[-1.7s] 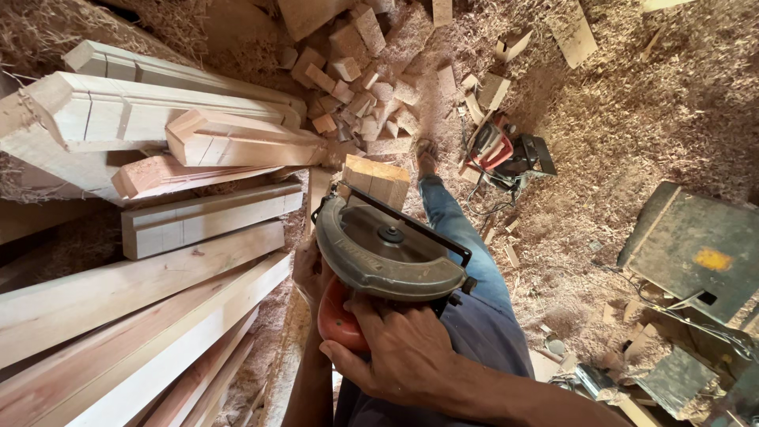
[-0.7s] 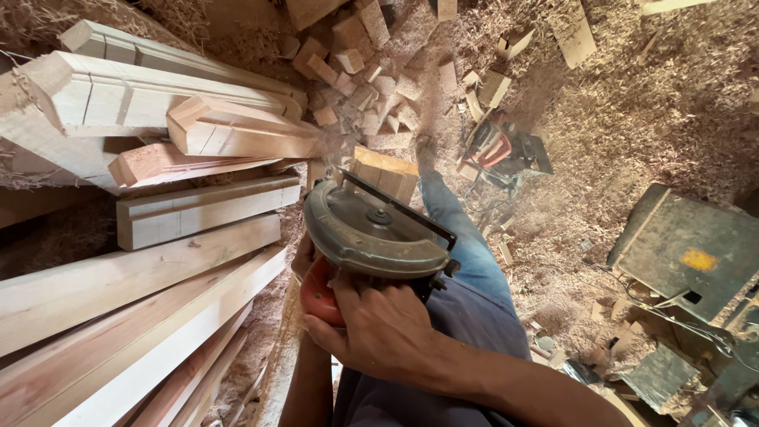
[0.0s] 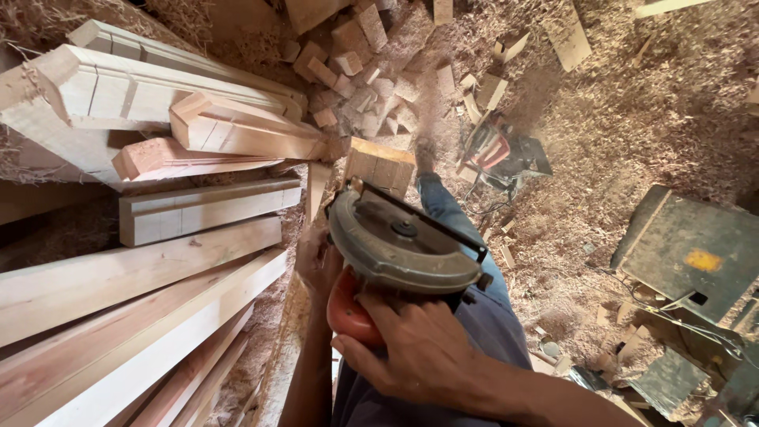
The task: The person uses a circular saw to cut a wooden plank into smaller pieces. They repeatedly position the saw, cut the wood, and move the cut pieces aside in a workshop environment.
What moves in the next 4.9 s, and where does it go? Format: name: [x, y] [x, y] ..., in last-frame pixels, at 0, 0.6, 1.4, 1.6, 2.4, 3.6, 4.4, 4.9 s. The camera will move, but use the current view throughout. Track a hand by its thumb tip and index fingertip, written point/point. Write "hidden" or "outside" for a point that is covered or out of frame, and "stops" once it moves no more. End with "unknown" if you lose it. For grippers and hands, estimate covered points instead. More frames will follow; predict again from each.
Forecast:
red and grey circular saw: [394, 259] [375, 264] [362, 263] [360, 262] [369, 269] [445, 263] [413, 232] [404, 229]
pinkish grooved plank with pointed ends: [376, 174] [375, 178] [374, 177] [375, 178] [371, 176] [342, 257] [337, 298] [339, 315]
left hand: [337, 238]/[331, 228] [331, 242]/[325, 236] [323, 245]/[321, 233] [322, 246]/[323, 232] [323, 251]/[316, 236] [330, 263]/[314, 257] [345, 258]/[316, 256] [357, 264]/[321, 264]
right hand: [342, 349]/[360, 298] [320, 348]/[344, 302] [307, 343]/[336, 302] [301, 340]/[330, 297] [317, 355]/[338, 320] [452, 290]/[457, 262] [418, 277]/[418, 249] [409, 274]/[409, 252]

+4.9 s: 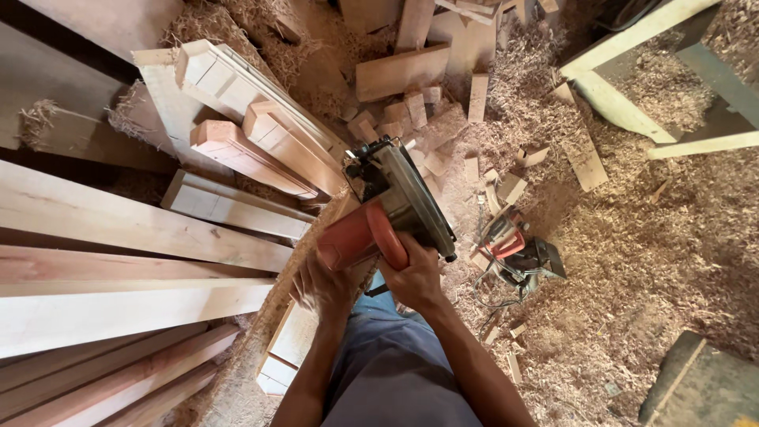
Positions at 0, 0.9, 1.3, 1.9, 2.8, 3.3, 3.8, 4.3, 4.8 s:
red and grey circular saw: [388, 216] [375, 190] [408, 213] [399, 225] [383, 224] [366, 227] [343, 227] [435, 221] [515, 220]
pinkish grooved plank with pointed ends: [311, 297] [326, 278] [311, 266] [296, 296] [299, 312] [296, 320] [296, 323] [299, 314] [298, 294]
left hand: [342, 255]/[313, 247] [329, 253]/[313, 248] [303, 255]/[293, 251] [281, 265]/[282, 266] [291, 271]/[297, 269] [291, 274]/[294, 272] [297, 275]/[299, 273] [287, 270]/[297, 272] [339, 305]/[290, 272]
right hand: [381, 256]/[387, 238] [377, 229]/[381, 203] [425, 247]/[422, 225] [426, 248]/[414, 230] [414, 247]/[407, 233] [397, 246]/[392, 236] [370, 241]/[357, 219] [463, 237]/[448, 205] [514, 252]/[498, 218]

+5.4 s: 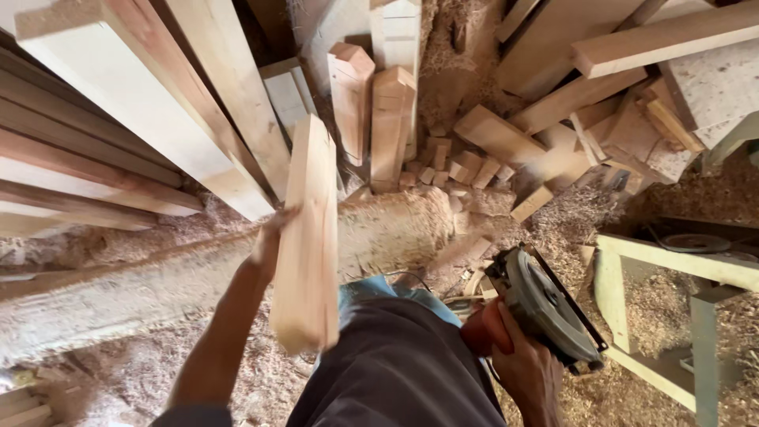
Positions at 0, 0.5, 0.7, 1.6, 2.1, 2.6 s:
red and grey circular saw: [534, 314] [526, 326] [521, 321] [505, 316] [488, 310] [480, 344]
pinkish grooved plank with pointed ends: [306, 231] [364, 142] [371, 113] [364, 110] stops
pale grooved plank with pencil lines: [294, 107] [294, 107] [294, 107] [329, 139] [261, 150] [301, 235]
left hand: [317, 225]/[295, 201] [371, 130]/[358, 116] [359, 104]/[342, 83] [331, 142]/[319, 117] [213, 178]/[194, 143] [144, 284]/[167, 261]
right hand: [500, 341]/[503, 306] [478, 346]/[481, 306] [475, 343]/[479, 302] [455, 347]/[462, 299] [444, 338]/[457, 301] [454, 361]/[464, 346]

